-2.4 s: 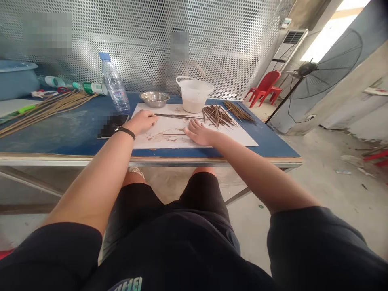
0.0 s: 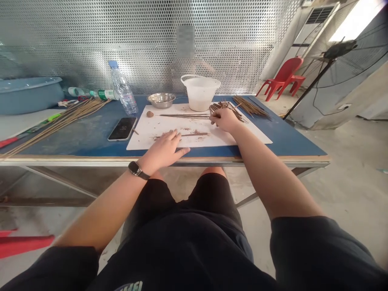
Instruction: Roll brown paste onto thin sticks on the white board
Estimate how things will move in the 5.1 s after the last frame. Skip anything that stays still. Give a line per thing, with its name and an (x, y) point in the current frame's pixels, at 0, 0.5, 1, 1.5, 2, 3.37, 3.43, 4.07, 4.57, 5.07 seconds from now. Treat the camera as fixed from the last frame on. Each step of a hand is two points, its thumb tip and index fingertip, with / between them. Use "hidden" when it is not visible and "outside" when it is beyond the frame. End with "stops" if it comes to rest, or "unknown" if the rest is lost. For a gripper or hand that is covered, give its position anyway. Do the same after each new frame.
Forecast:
left hand: (188, 149)/(182, 133) (190, 142)/(180, 128) (201, 151)/(188, 133) (206, 148)/(191, 130) (210, 144)/(192, 127) (220, 153)/(201, 132) (222, 157)/(203, 135) (223, 161)/(206, 136) (221, 157)/(206, 134) (221, 151)/(207, 131)

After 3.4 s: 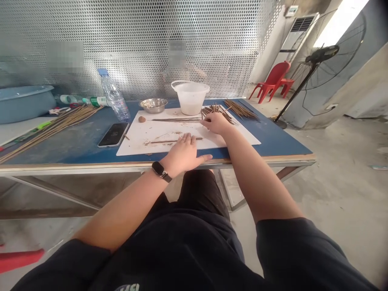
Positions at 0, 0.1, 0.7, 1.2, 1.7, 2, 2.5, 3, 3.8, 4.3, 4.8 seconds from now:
thin stick coated in brown paste: (176, 141) (177, 141) (178, 142) (178, 141) (179, 138) (178, 141) (179, 141) (180, 140) (181, 139) (183, 138) (185, 138)
left hand: (211, 155)/(192, 135) (212, 158)/(194, 137) (214, 163)/(197, 139) (211, 159)/(197, 137) (212, 152)/(199, 133) (214, 163)/(201, 140) (216, 164)/(202, 139) (217, 160)/(204, 138) (218, 159)/(208, 139) (215, 145)/(211, 132) (150, 106)/(151, 115)
right hand: (201, 121)/(208, 125) (201, 122)/(208, 125) (201, 121)/(208, 125) (201, 121)/(208, 125) (201, 122)/(207, 126) (201, 121)/(208, 124) (200, 121)/(208, 124) (201, 121)/(207, 124) (200, 121)/(207, 124) (200, 121)/(208, 125) (167, 150)/(179, 139)

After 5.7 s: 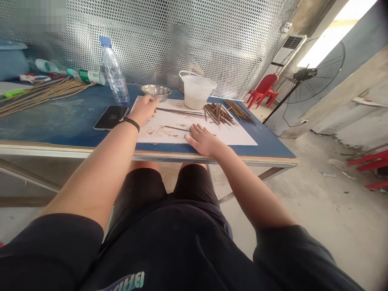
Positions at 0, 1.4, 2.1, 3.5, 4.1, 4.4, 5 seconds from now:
thin stick coated in brown paste: (190, 131) (193, 131) (194, 130) (197, 130) (198, 131) (199, 131) (201, 129)
left hand: (157, 100)/(154, 107) (158, 103)/(155, 108) (158, 103)/(155, 109) (160, 105)/(156, 110) (159, 106)/(156, 111) (159, 107)/(156, 112) (161, 111)/(156, 116)
right hand: (182, 135)/(189, 127) (193, 136)/(199, 128) (195, 133)/(201, 125) (202, 134)/(207, 126) (195, 138)/(202, 129) (199, 140)/(204, 131) (203, 136)/(206, 129)

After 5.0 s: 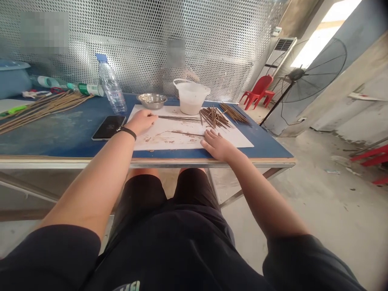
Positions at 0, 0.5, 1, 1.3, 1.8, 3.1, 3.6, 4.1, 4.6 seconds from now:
thin stick coated in brown paste: (197, 134) (198, 133) (197, 137) (195, 136) (190, 131) (185, 121) (184, 121) (186, 121) (187, 120)
left hand: (158, 118)/(153, 123) (157, 119)/(153, 124) (166, 132)/(164, 129) (169, 135)/(166, 135) (170, 129)/(166, 127) (170, 128)/(163, 124) (171, 127)/(164, 127) (174, 124)/(164, 129) (174, 124)/(164, 129)
right hand: (199, 141)/(202, 133) (203, 138)/(204, 132) (210, 145)/(212, 135) (215, 140)/(212, 136) (214, 131)/(214, 133) (201, 122)/(203, 121) (200, 121)/(201, 118) (199, 120)/(202, 121) (201, 115)/(205, 118)

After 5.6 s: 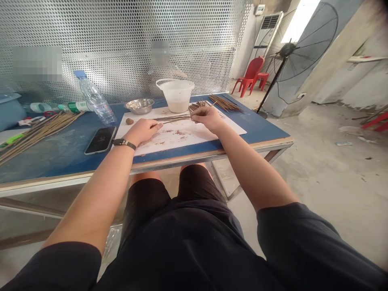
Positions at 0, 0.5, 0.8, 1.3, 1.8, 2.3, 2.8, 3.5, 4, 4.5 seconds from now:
thin stick coated in brown paste: (175, 120) (175, 120) (172, 129) (161, 133) (160, 136) (161, 137) (162, 144) (165, 143) stops
left hand: (162, 125)/(152, 132) (162, 126)/(154, 134) (162, 133)/(151, 136) (156, 125)/(146, 132) (146, 117)/(142, 128) (147, 117)/(144, 128) (149, 118)/(144, 128) stops
right hand: (189, 118)/(192, 116) (191, 122)/(194, 124) (193, 126)/(195, 125) (163, 124)/(164, 124) (155, 132)/(164, 122) (156, 132)/(167, 122) (165, 142)/(174, 130) (171, 139)/(175, 129) (166, 144)/(173, 133) (175, 146)/(175, 133)

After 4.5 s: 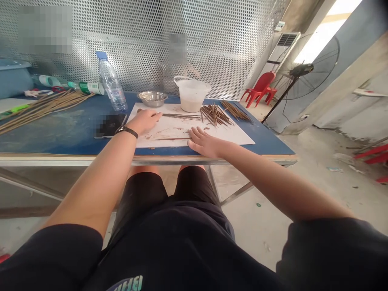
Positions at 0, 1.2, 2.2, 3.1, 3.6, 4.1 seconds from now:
thin stick coated in brown paste: (176, 139) (179, 135) (175, 135) (169, 127) (174, 126) (173, 125)
left hand: (162, 114)/(155, 123) (162, 117)/(154, 122) (162, 120)/(155, 123) (170, 129)/(166, 129) (166, 125)/(161, 126) (158, 116)/(153, 120)
right hand: (185, 144)/(185, 132) (190, 138)/(193, 127) (171, 137)/(169, 136) (173, 128)/(171, 129) (180, 110)/(181, 112) (186, 130)/(188, 130)

